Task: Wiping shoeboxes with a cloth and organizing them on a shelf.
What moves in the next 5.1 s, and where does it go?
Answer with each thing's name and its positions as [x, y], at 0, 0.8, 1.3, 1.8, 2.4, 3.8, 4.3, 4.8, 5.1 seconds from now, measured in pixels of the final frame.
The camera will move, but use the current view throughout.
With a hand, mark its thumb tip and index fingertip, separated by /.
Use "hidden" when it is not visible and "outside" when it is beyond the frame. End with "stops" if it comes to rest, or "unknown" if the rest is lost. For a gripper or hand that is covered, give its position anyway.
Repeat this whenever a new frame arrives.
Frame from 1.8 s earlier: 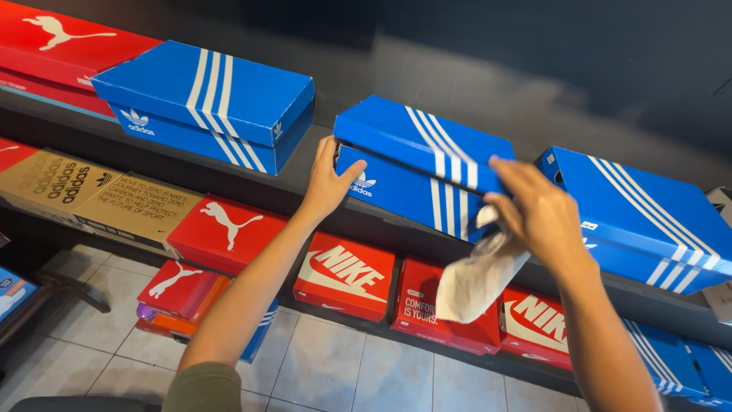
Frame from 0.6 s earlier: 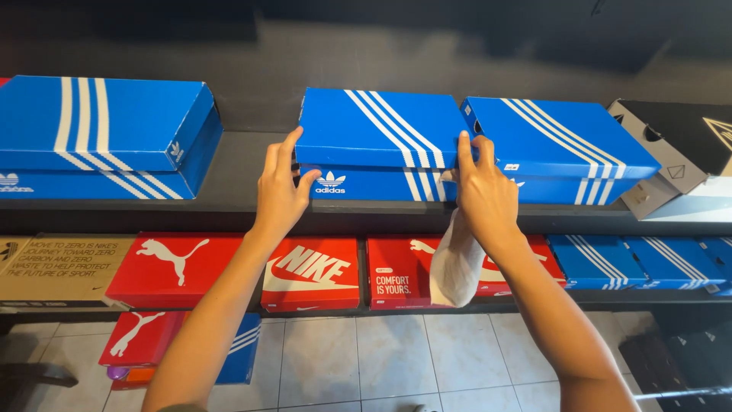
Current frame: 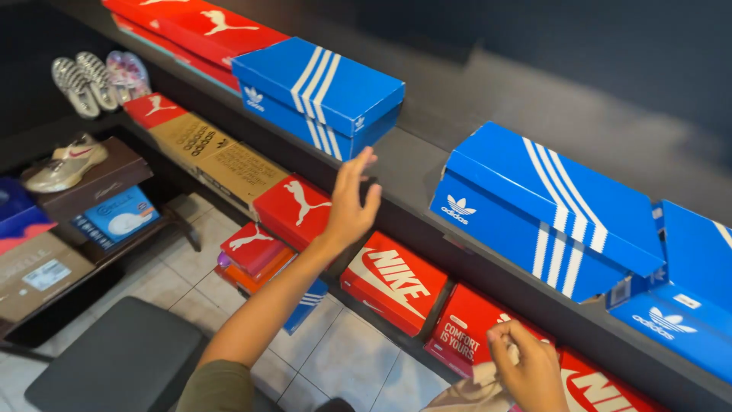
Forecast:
blue Adidas shoebox: [318, 97] [312, 90] [359, 121] [374, 125] [378, 121] [417, 146] stops
red Puma shoebox with teal trim: [220, 40] [220, 40] [220, 40] [220, 40] [220, 40] [220, 40] [206, 38] [215, 42] [244, 60]
beige cloth: [478, 389] [314, 182] [351, 217] [355, 206] [379, 242] [293, 199] [195, 133] [224, 140] [211, 166]
left hand: [377, 185]/[368, 148] [254, 99]/[235, 78] [285, 111]/[277, 80] [299, 114]/[291, 84] [306, 127]/[298, 113] [224, 114]/[225, 93] [180, 66]/[160, 37] [182, 53]/[152, 19] [198, 66]/[172, 22]
right hand: [492, 334]/[494, 343] [331, 135]/[342, 97] [376, 162]/[384, 137] [400, 165]/[403, 135] [396, 173]/[409, 132] [321, 148]/[327, 117] [217, 76]/[217, 43] [226, 81]/[228, 58] [235, 108]/[248, 77]

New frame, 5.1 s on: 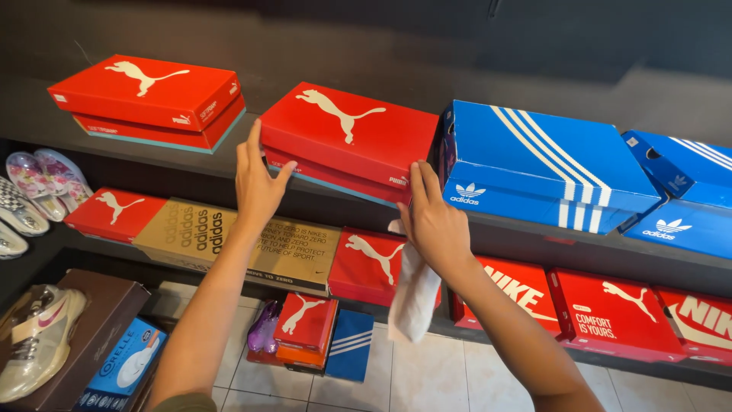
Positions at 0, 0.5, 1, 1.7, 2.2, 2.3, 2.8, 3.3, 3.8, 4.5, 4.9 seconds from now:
red Puma shoebox with teal trim: [349, 140] [358, 130] [367, 132] [367, 132] hidden hidden hidden hidden hidden hidden hidden
orange-red Puma shoebox with teal trim: [149, 101] [149, 101] [149, 101] [226, 111] hidden hidden hidden hidden hidden hidden hidden
red Puma shoebox: [304, 320] [304, 320] [304, 320] [304, 320] [304, 320] [304, 320] [304, 320] [304, 320] [310, 310] [303, 320] [279, 384]
beige cloth: [413, 288] [423, 257] [404, 328] [361, 359] [342, 372] [355, 394] outside outside outside outside outside
left hand: [291, 165]/[254, 122] [309, 161]/[273, 121] [190, 160]/[146, 140] [171, 120]/[143, 90] [159, 209]/[114, 202] [203, 242]/[179, 229] [249, 341]/[253, 336] [282, 323]/[272, 318] [282, 319]/[288, 319] [269, 330]/[276, 328] [227, 354]/[240, 351]
right hand: [401, 207]/[412, 166] [403, 199]/[421, 156] [384, 282]/[375, 258] [310, 322]/[309, 310] [343, 385]/[352, 363] [360, 406]/[365, 394] outside outside outside outside outside/[268, 411]

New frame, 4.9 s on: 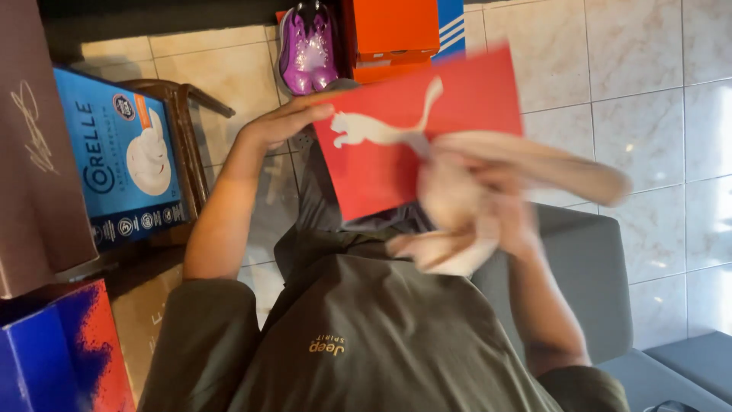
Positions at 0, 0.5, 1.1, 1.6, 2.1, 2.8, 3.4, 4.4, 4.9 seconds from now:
red Puma shoebox: [421, 132] [404, 135] [416, 125] [399, 126] [404, 139] [400, 167] [412, 160] [412, 160] [436, 180]
beige cloth: [475, 200] [453, 127] [437, 111] [405, 128] [398, 189] [390, 147] [434, 115] [419, 84] [425, 241]
left hand: [331, 109]/[348, 96] [317, 85]/[333, 95] [360, 172]/[328, 119] [365, 76]/[340, 31] [366, 87]/[350, 43] [364, 50]/[375, 49] [358, 64]/[388, 75] [346, 64]/[380, 65] [431, 70]/[444, 91]
right hand: [493, 197]/[474, 177] [459, 120]/[468, 110] [449, 82]/[456, 63] [428, 112]/[443, 91] [401, 221]/[417, 203] [364, 138]/[375, 86] [396, 154]/[405, 102] [445, 80]/[447, 68] [434, 260]/[449, 237]

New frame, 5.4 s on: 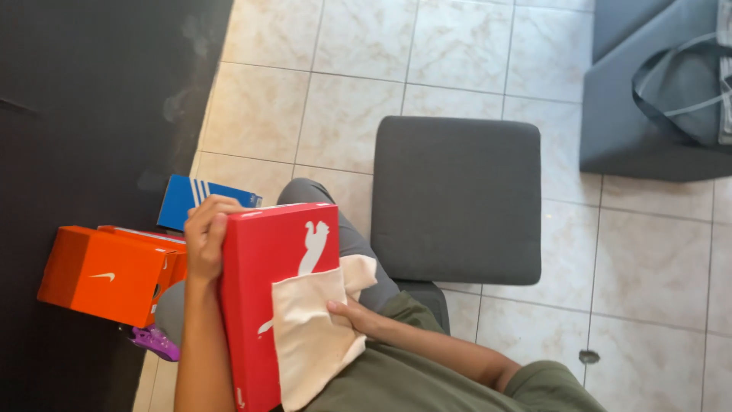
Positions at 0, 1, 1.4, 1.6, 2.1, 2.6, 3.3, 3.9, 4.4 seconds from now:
red Puma shoebox: [286, 300] [192, 365] [201, 386] [272, 322] [402, 223] [476, 178] [404, 164] [363, 162] [362, 161]
beige cloth: [318, 326] [260, 392] [268, 410] [323, 358] [416, 272] [455, 219] [390, 204] [335, 214] [336, 213]
gray cube stool: [456, 200] [456, 200] [456, 200] [456, 200] [456, 200] [442, 215] [395, 202] [369, 187] [369, 187]
left hand: [221, 213]/[250, 212] [92, 306]/[137, 290] [89, 319]/[141, 296] [183, 239]/[217, 228] [361, 214]/[344, 190] [391, 242]/[365, 196] [320, 219]/[309, 217] [285, 167]/[303, 162] [296, 159]/[301, 165]
right hand: [320, 300]/[315, 282] [248, 379]/[275, 317] [267, 397]/[277, 330] [333, 343]/[338, 290] [427, 242]/[424, 222] [490, 209]/[497, 211] [416, 195]/[436, 196] [340, 216]/[354, 187] [336, 222]/[334, 198]

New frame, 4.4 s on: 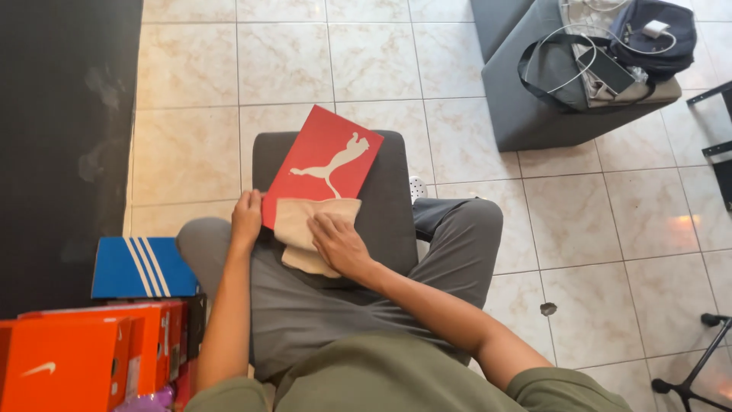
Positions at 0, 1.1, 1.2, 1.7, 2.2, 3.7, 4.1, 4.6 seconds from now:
red Puma shoebox: [323, 177] [309, 181] [308, 179] [334, 195] [342, 189] [332, 194] [327, 207] [335, 204]
beige cloth: [311, 232] [327, 222] [335, 248] [427, 243] [316, 236] [318, 193] [374, 193] [376, 188]
left hand: [257, 190]/[262, 196] [279, 222]/[266, 202] [277, 221]/[265, 199] [293, 234]/[286, 210] [292, 232]/[293, 217] [271, 256]/[255, 242] [283, 227]/[256, 207] [282, 213]/[264, 195]
right hand: [313, 241]/[305, 218] [338, 208]/[351, 192] [356, 241]/[357, 250] [436, 235]/[428, 222] [304, 231]/[287, 203] [301, 170]/[306, 139] [388, 193]/[403, 199] [372, 142]/[380, 159]

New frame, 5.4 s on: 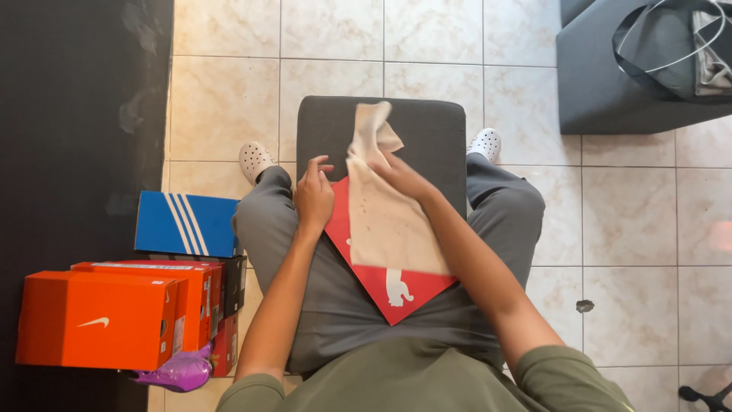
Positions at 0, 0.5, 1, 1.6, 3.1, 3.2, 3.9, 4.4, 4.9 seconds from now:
red Puma shoebox: [387, 246] [386, 233] [372, 228] [386, 227] [400, 229] [401, 233] [392, 224] [391, 226] [377, 221]
beige cloth: [387, 206] [376, 262] [363, 212] [415, 210] [417, 255] [416, 218] [419, 264] [378, 198] [425, 233]
left hand: [319, 174]/[328, 158] [285, 173]/[290, 158] [278, 181]/[308, 163] [300, 180]/[329, 169] [371, 190]/[352, 164] [369, 190]/[351, 163] [361, 197]/[349, 172] [379, 309]/[345, 251] [331, 223]/[305, 193]
right hand: [367, 164]/[363, 152] [356, 287]/[343, 254] [345, 205]/[333, 185] [398, 218]/[403, 183] [431, 210]/[435, 207] [431, 169]/[432, 164] [422, 242]/[443, 213] [357, 159]/[360, 141] [440, 216]/[443, 224]

